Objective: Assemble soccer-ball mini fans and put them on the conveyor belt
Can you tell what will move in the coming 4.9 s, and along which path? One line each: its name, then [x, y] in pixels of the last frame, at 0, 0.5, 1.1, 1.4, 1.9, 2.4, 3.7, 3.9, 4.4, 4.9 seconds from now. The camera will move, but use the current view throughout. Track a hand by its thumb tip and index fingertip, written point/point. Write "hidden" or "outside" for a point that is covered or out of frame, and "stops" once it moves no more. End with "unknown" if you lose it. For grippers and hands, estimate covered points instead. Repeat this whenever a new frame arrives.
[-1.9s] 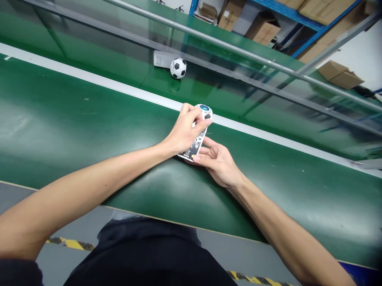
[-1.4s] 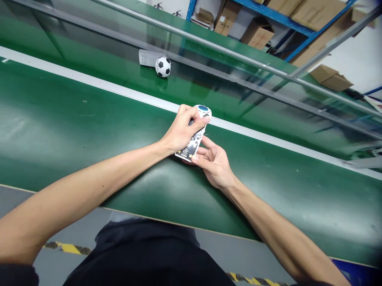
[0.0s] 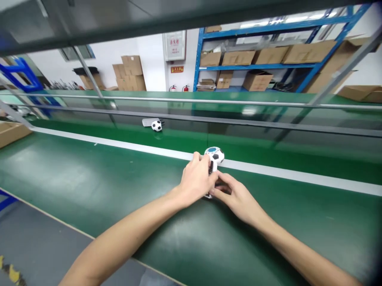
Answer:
white soccer-ball mini fan with exposed circuit board: [213, 168] [210, 165] [205, 166] [204, 164] [206, 161] [207, 162] [212, 169] [221, 182] [222, 179] [229, 180]
left hand: [216, 172]/[211, 168] [212, 173]/[211, 165] [206, 162]/[202, 162] [205, 160]/[202, 161] [202, 157]/[201, 161] [206, 157]/[203, 161] [208, 165]/[210, 164] [214, 165]/[212, 161] [216, 173]/[222, 171] [221, 180]/[221, 175]
right hand: [209, 187]/[206, 172] [204, 185]/[201, 169] [204, 170]/[199, 158] [202, 169]/[200, 156] [202, 171]/[199, 156] [207, 170]/[210, 155] [219, 170]/[226, 169] [218, 167]/[219, 161] [219, 174]/[219, 168] [225, 178]/[222, 177]

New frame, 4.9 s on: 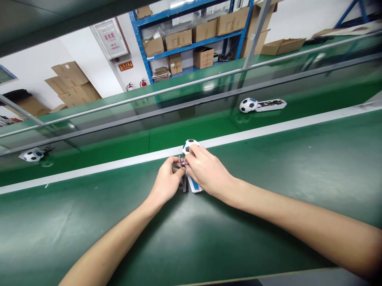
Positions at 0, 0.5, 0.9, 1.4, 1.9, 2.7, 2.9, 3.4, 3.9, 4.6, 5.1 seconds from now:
white soccer-ball mini fan with exposed circuit board: [192, 166] [191, 168] [190, 168] [187, 169] [188, 168] [159, 127] [34, 172] stops
white soccer-ball mini fan with exposed circuit board: [263, 105] [263, 105] [263, 105] [263, 105] [263, 105] [263, 105] [194, 108] [181, 122] [178, 164] [173, 163] [170, 164]
left hand: [186, 168]/[185, 164] [185, 163]/[185, 166] [182, 164]/[183, 166] [181, 166]/[181, 167] [181, 158]/[179, 162] [153, 129]/[151, 130] [136, 136]/[136, 134] [152, 133]/[154, 142] [167, 151]/[166, 159] [177, 147]/[183, 165] [185, 159]/[185, 164]
right hand: [188, 165]/[187, 164] [188, 165]/[187, 168] [187, 165]/[187, 169] [186, 166]/[184, 170] [189, 159]/[187, 162] [165, 127]/[163, 126] [183, 126]/[177, 117] [192, 138]/[195, 136] [186, 176]/[189, 166] [187, 172]/[178, 156] [184, 169]/[176, 156]

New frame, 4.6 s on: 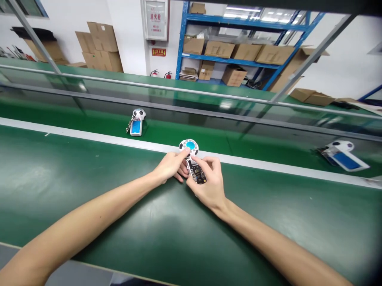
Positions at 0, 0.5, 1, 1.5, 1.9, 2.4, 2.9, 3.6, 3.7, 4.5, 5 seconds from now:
white soccer-ball mini fan with exposed circuit board: [194, 162] [191, 162] [190, 163] [192, 167] [193, 168] [194, 171] [193, 174] [194, 175] [194, 174] [191, 172] [193, 171]
left hand: [194, 148]/[190, 166] [198, 162]/[193, 167] [191, 161]/[195, 162] [196, 164]/[193, 165] [200, 163]/[194, 165] [196, 166]/[194, 167] [195, 167]/[194, 169] [194, 165]/[192, 169] [192, 165]/[190, 168] [185, 165]/[196, 159] [184, 165]/[194, 158]
right hand: [192, 175]/[192, 157] [190, 171]/[188, 155] [190, 166]/[187, 156] [192, 158]/[191, 164] [191, 156]/[191, 163] [185, 151]/[191, 161] [176, 152]/[186, 161] [179, 146]/[189, 160] [183, 144]/[190, 157] [196, 167]/[191, 175] [194, 167]/[189, 166]

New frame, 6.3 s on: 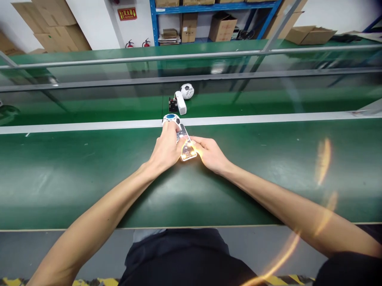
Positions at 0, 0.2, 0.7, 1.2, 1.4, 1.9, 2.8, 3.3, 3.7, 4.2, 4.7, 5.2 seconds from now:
white soccer-ball mini fan with exposed circuit board: [181, 137] [181, 138] [179, 137] [179, 138] [179, 138] [178, 136] [174, 133] [174, 133] [172, 130] [177, 133] [177, 139] [179, 140]
left hand: [183, 136]/[180, 135] [183, 137]/[179, 135] [180, 139]/[175, 137] [182, 135]/[177, 136] [181, 134]/[177, 135] [181, 133]/[178, 134] [182, 132]/[177, 128] [180, 128]/[175, 128] [173, 122]/[170, 124] [171, 124]/[165, 125] [176, 125]/[175, 132] [178, 127]/[178, 136]
right hand: [189, 142]/[178, 140] [189, 141]/[179, 136] [187, 142]/[177, 135] [187, 145]/[177, 137] [187, 145]/[177, 137] [188, 143]/[180, 134] [184, 142]/[176, 136] [183, 141]/[178, 132] [181, 135]/[174, 127] [179, 148]/[176, 120] [180, 141]/[180, 137] [184, 137]/[193, 139]

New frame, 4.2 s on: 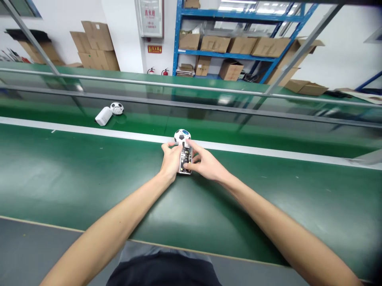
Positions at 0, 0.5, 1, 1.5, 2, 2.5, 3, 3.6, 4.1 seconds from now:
white soccer-ball mini fan with exposed circuit board: [184, 152] [184, 157] [186, 158] [188, 158] [188, 161] [189, 160] [189, 159] [188, 152] [194, 119]
left hand: [180, 142]/[174, 142] [185, 144]/[182, 150] [187, 147]/[184, 155] [184, 156]/[188, 151] [183, 156]/[182, 155] [183, 155]/[182, 156] [184, 154]/[181, 156] [185, 144]/[181, 145] [179, 126]/[178, 131]
right hand: [184, 166]/[185, 140] [187, 159]/[186, 156] [191, 157]/[198, 160] [191, 149]/[189, 145] [186, 158]/[183, 157] [185, 154]/[184, 158] [189, 157]/[185, 158] [190, 152]/[192, 155] [195, 127]/[197, 129]

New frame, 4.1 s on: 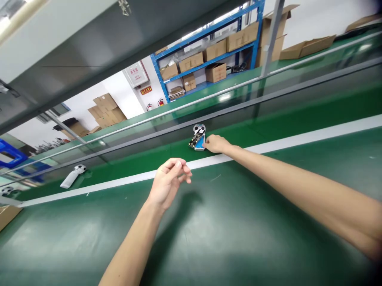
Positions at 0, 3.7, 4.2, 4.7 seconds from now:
white soccer-ball mini fan with exposed circuit board: [199, 137] hidden hidden [123, 141]

